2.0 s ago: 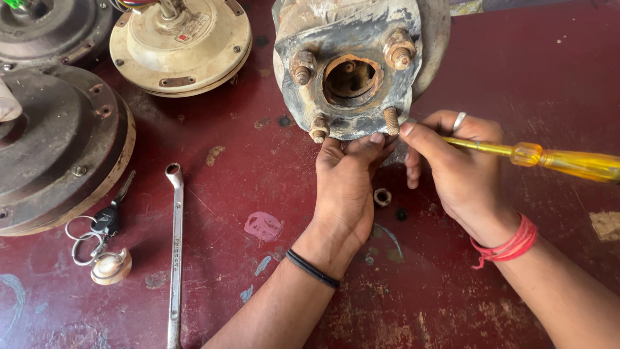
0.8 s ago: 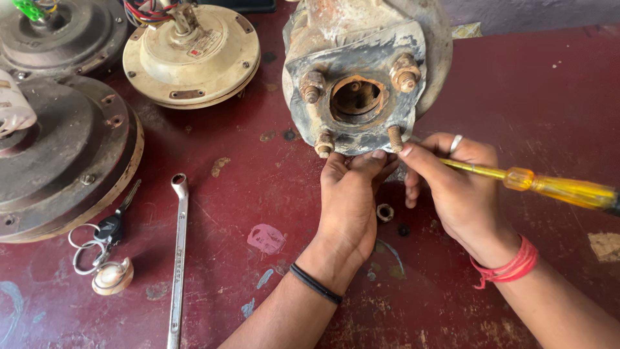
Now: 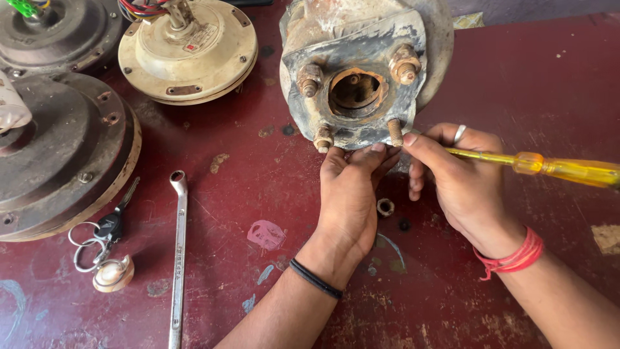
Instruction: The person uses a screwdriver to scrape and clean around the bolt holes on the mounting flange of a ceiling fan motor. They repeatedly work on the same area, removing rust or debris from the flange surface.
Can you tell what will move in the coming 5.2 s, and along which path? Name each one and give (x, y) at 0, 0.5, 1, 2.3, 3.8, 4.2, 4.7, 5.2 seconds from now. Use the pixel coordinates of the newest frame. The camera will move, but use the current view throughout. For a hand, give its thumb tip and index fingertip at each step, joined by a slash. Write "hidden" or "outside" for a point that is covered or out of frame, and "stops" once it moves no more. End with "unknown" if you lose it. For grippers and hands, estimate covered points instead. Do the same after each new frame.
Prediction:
yellow-handled screwdriver: (528, 163) (523, 172) (532, 174) (524, 173) (521, 184) (523, 189) (532, 189) (529, 193)
right hand: (412, 141)/(412, 156) (407, 141)/(406, 157) (407, 138)/(404, 155) (410, 137)/(410, 151) (406, 140)/(409, 154) (415, 138)/(417, 148) (419, 134)/(420, 146) (408, 145)/(408, 147)

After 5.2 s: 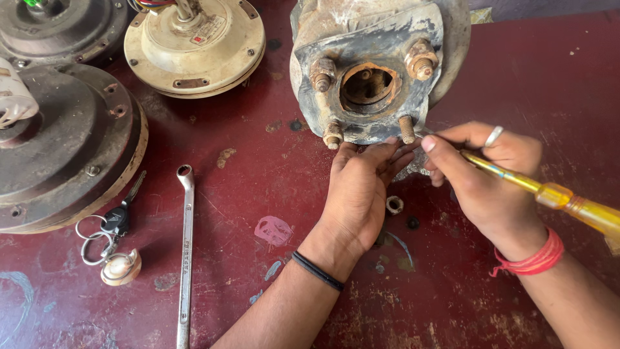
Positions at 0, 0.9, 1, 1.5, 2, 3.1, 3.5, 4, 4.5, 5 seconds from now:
yellow-handled screwdriver: (553, 196) (528, 209) (528, 204) (534, 210) (512, 207) (520, 208) (520, 203) (528, 210) (519, 200) (516, 212)
left hand: (389, 141)/(380, 135) (363, 139)/(393, 134) (365, 140)/(387, 135) (379, 143)/(385, 132) (386, 141)/(387, 136) (385, 138)/(385, 130) (385, 139)/(388, 135) (385, 140)/(385, 133) stops
right hand: (426, 143)/(425, 145) (413, 146)/(414, 149) (415, 145)/(415, 148) (414, 146)/(416, 147) (407, 146)/(409, 147) (406, 146)/(409, 148) (406, 148)/(409, 155) (408, 148)/(410, 153) (407, 144)/(412, 153) (405, 146)/(407, 147)

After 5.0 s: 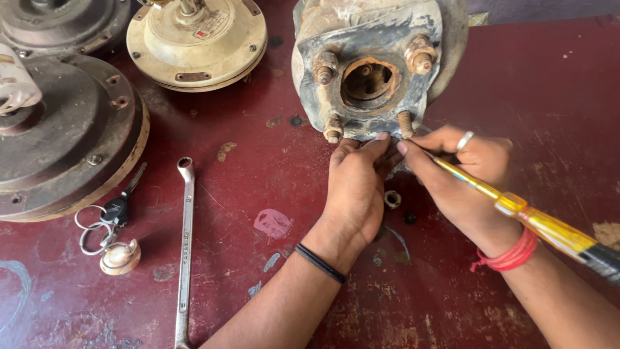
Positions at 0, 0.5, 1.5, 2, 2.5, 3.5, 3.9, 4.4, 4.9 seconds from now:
yellow-handled screwdriver: (511, 205) (497, 212) (498, 224) (513, 219) (518, 218) (547, 201) (549, 207) (546, 210) (550, 201)
right hand: (405, 140)/(407, 141) (409, 135)/(414, 135) (420, 133)/(431, 143) (419, 133)/(427, 140) (420, 135)/(427, 141) (444, 122)/(451, 132) (435, 132)/(444, 136) (427, 145)/(432, 141) (427, 150)/(425, 143)

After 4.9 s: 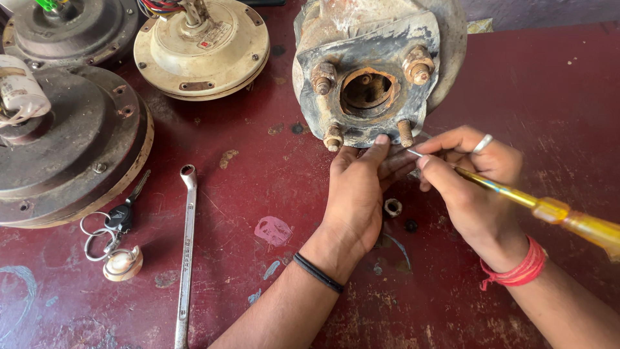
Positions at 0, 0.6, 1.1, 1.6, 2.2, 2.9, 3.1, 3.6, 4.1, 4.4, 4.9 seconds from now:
yellow-handled screwdriver: (550, 210) (524, 212) (518, 204) (517, 197) (512, 195) (511, 200) (520, 196) (528, 192) (526, 186) (520, 186) (521, 188)
right hand: (426, 158)/(424, 152) (420, 152)/(422, 149) (413, 151)/(415, 154) (410, 149)/(413, 154) (407, 151)/(411, 154) (407, 152)/(411, 153) (409, 151)/(413, 154) (414, 150)/(416, 155) (412, 149)/(414, 155) (411, 150)/(416, 157) (403, 150)/(405, 156)

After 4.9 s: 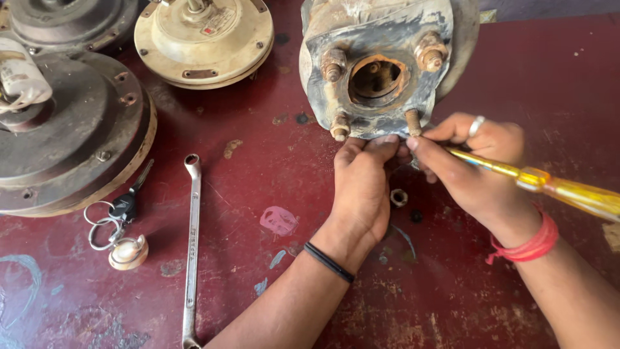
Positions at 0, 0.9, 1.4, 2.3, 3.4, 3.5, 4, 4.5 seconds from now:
yellow-handled screwdriver: (533, 179) (537, 181) (530, 188) (530, 190) (537, 205) (514, 214) (524, 210) (544, 200)
right hand: (411, 141)/(414, 147) (422, 140)/(424, 146) (417, 142)/(421, 145) (415, 137)/(420, 140) (429, 133)/(435, 142) (423, 137)/(429, 145) (435, 134)/(441, 145) (441, 124)/(445, 132)

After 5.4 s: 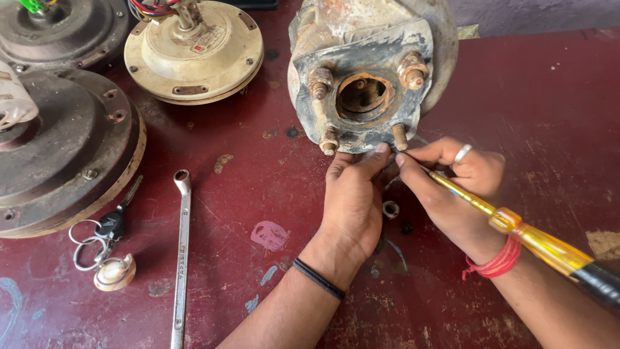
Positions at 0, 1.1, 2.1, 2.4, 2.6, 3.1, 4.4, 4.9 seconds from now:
yellow-handled screwdriver: (505, 220) (517, 217) (510, 216) (510, 217) (515, 215) (513, 214) (516, 207) (514, 208)
right hand: (403, 155)/(408, 155) (413, 145)/(420, 156) stops

